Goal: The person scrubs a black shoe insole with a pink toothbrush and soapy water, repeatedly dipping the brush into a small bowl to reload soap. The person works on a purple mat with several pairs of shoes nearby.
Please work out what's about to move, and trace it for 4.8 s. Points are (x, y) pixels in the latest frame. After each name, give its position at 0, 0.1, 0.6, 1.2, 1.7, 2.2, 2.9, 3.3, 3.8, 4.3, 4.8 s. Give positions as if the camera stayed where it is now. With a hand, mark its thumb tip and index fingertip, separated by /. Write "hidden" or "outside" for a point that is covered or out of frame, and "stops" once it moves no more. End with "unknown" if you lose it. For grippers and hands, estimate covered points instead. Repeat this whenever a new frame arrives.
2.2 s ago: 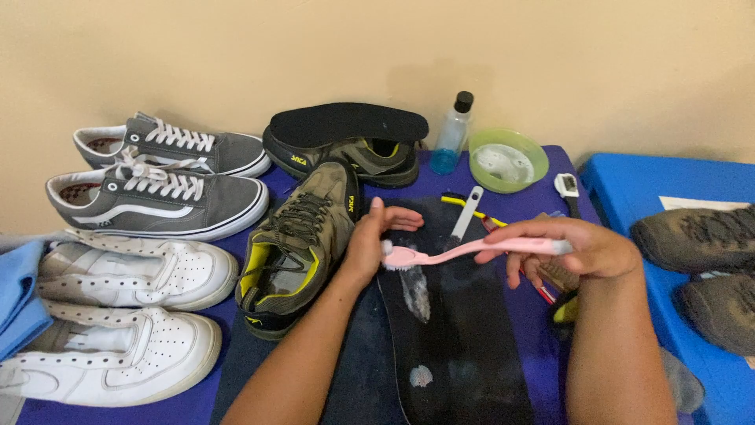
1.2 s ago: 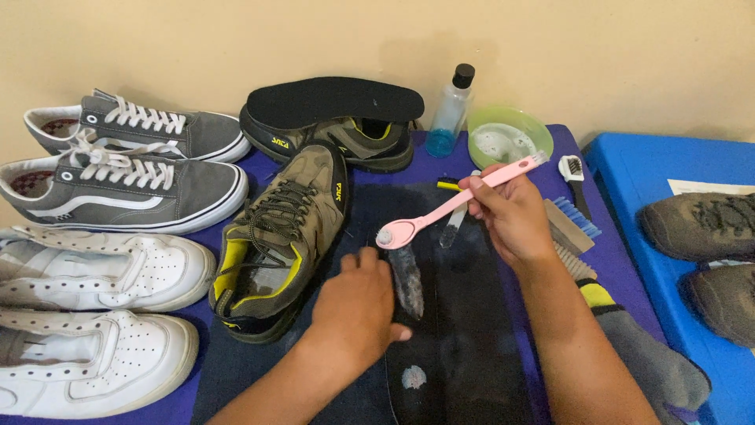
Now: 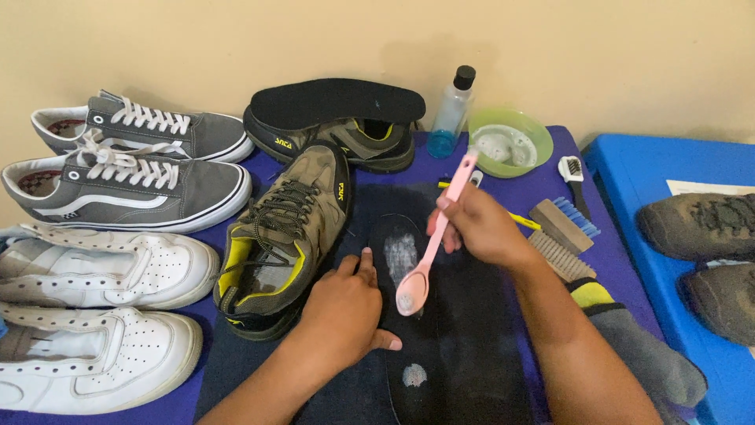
pink long-handled brush: (438, 231) (460, 198) (447, 213) (462, 196) (440, 221) (438, 226) (465, 189) (449, 204) (474, 185) (452, 196) (451, 201)
right hand: (440, 198)/(432, 229) (470, 173)/(464, 179) (459, 185)/(441, 209) (471, 175)/(465, 179) (454, 189)/(436, 219) (442, 201)/(433, 222) (469, 174)/(475, 173) (458, 179)/(456, 183) (482, 169)/(487, 175) (464, 178)/(469, 179) (458, 186)/(467, 189)

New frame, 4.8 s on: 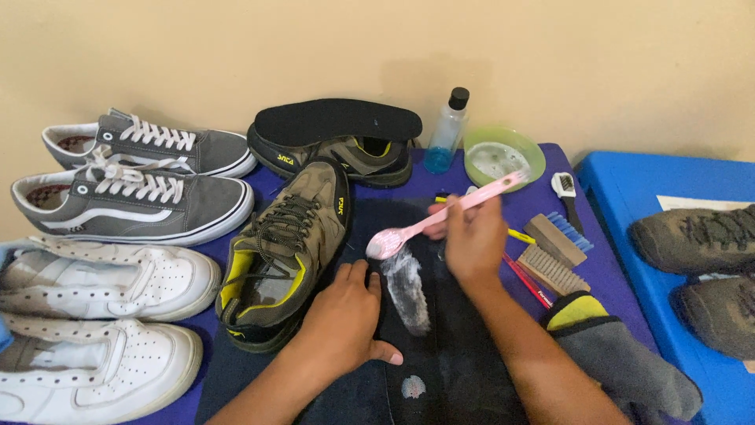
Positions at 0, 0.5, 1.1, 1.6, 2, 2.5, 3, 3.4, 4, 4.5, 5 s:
pink long-handled brush: (446, 213) (463, 195) (445, 210) (458, 200) (441, 217) (449, 206) (510, 255) (499, 300) (485, 299) stops
small white brush with dark bristles: (471, 194) (471, 194) (471, 194) (471, 194) (471, 194) (471, 194) (471, 194) (471, 194) (453, 223) (533, 152) (512, 166)
left hand: (398, 364)/(372, 279) (399, 364)/(371, 281) (400, 361)/(373, 284) (402, 363)/(373, 277) (398, 366)/(374, 283) (401, 362)/(373, 283) (389, 280)/(373, 252) (388, 262)/(379, 231) (382, 256)/(384, 225) (383, 257)/(384, 227) (373, 259)/(381, 225)
right hand: (452, 198)/(462, 201) (467, 183)/(477, 189) (457, 196)/(468, 199) (470, 185)/(479, 187) (451, 208)/(459, 205) (464, 197)/(466, 196) (496, 212)/(486, 216) (478, 269)/(490, 279) (465, 230)/(451, 217) (535, 167)/(538, 155) (520, 181)/(525, 171)

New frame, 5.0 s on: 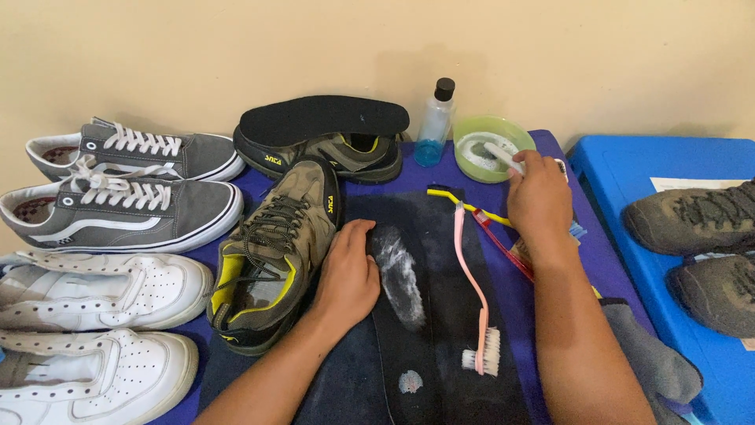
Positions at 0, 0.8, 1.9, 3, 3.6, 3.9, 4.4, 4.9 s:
small white brush with dark bristles: (505, 158) (520, 152) (415, 229) (417, 245) (405, 260) (408, 235) (399, 231) (393, 246)
left hand: (367, 256)/(374, 222) (361, 260)/(372, 218) (363, 257)/(376, 225) (364, 264)/(376, 224) (365, 269)/(371, 225) (366, 268)/(371, 224) (362, 271)/(364, 265) (366, 266)/(359, 268)
right hand: (514, 173)/(518, 162) (549, 166)/(538, 162) (421, 230)/(430, 223) (419, 247)/(420, 244) (411, 255)/(417, 255) (409, 235)/(423, 235) (402, 232)/(413, 233) (400, 241)/(410, 247)

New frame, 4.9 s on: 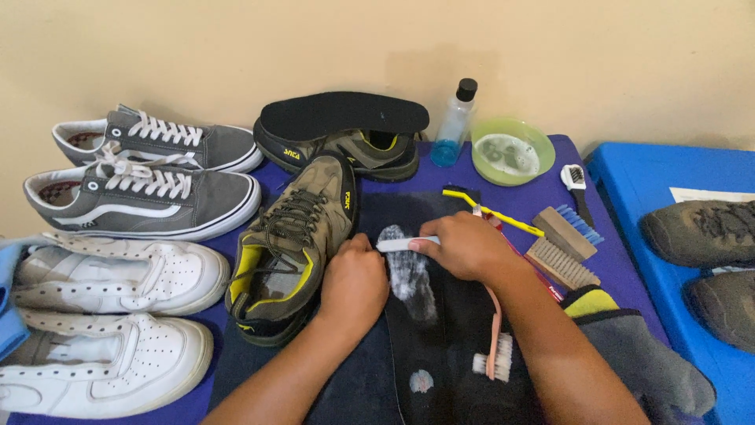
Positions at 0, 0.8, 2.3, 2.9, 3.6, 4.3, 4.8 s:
small white brush with dark bristles: (414, 243) (417, 235) (412, 269) (412, 278) (404, 285) (422, 261) (435, 232)
left hand: (379, 263)/(371, 265) (387, 285)/(372, 288) (396, 308)/(367, 292) (403, 325)/(363, 295) (368, 280)/(382, 239) (372, 261)/(396, 227) (386, 256)/(391, 220)
right hand: (415, 240)/(424, 246) (417, 238)/(428, 237) (411, 273)/(420, 274) (412, 283)/(422, 283) (403, 285)/(404, 280) (420, 259)/(426, 251) (437, 234)/(449, 230)

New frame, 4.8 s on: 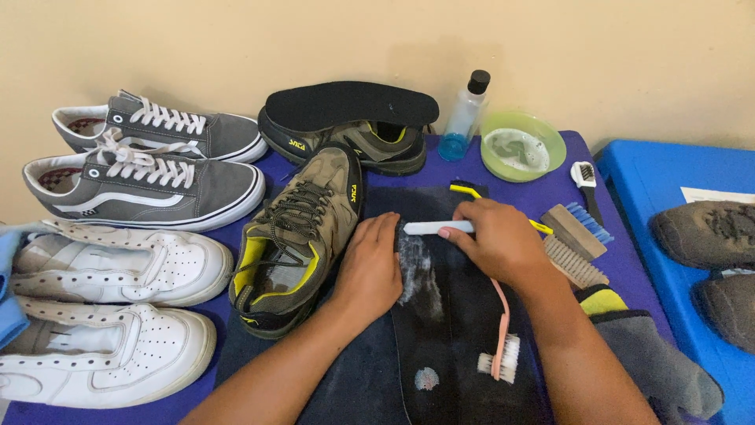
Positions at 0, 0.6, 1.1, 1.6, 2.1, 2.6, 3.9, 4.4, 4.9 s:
small white brush with dark bristles: (442, 228) (438, 234) (443, 250) (446, 253) (442, 238) (443, 234) (447, 261) (454, 220) (444, 239)
left hand: (392, 251)/(397, 214) (397, 256)/(398, 230) stops
right hand: (444, 230)/(456, 226) (437, 240)/(452, 240) (443, 254)/(457, 259) (454, 257)/(470, 265) (441, 243)/(455, 252) (449, 234)/(460, 249) (429, 255)/(440, 250) (435, 210)/(446, 211) (426, 231)/(434, 230)

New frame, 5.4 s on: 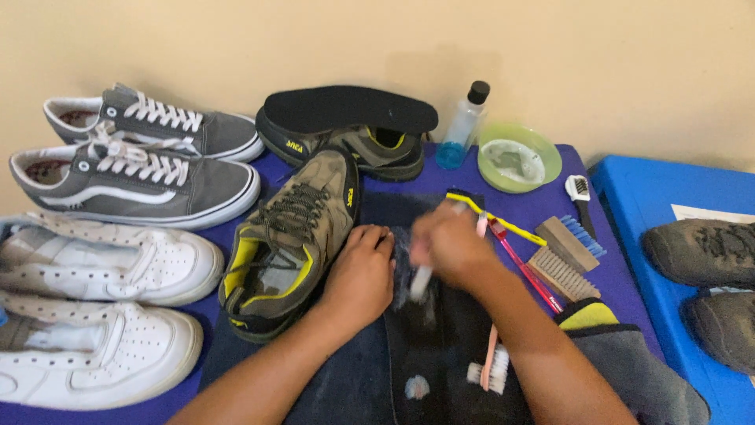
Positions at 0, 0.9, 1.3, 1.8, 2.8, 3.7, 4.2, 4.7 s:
small white brush with dark bristles: (434, 257) (455, 238) (436, 284) (545, 168) (531, 165) (521, 171) (517, 168) (546, 167)
black insole with round logo: (415, 329) (415, 329) (415, 329) (414, 329) (417, 279) stops
left hand: (392, 259)/(393, 235) (394, 260)/(394, 236) (391, 258)/(392, 235) (395, 253)/(406, 214) (403, 233)/(389, 192) (388, 222)/(394, 192) (382, 232)/(389, 188) (377, 232)/(385, 190)
right hand: (416, 247)/(423, 253) (431, 232)/(447, 236) (412, 287)/(423, 285) (541, 197)/(547, 175) (535, 187)/(548, 166) (523, 189)/(524, 171) (526, 186)/(524, 168) (570, 180)/(556, 170)

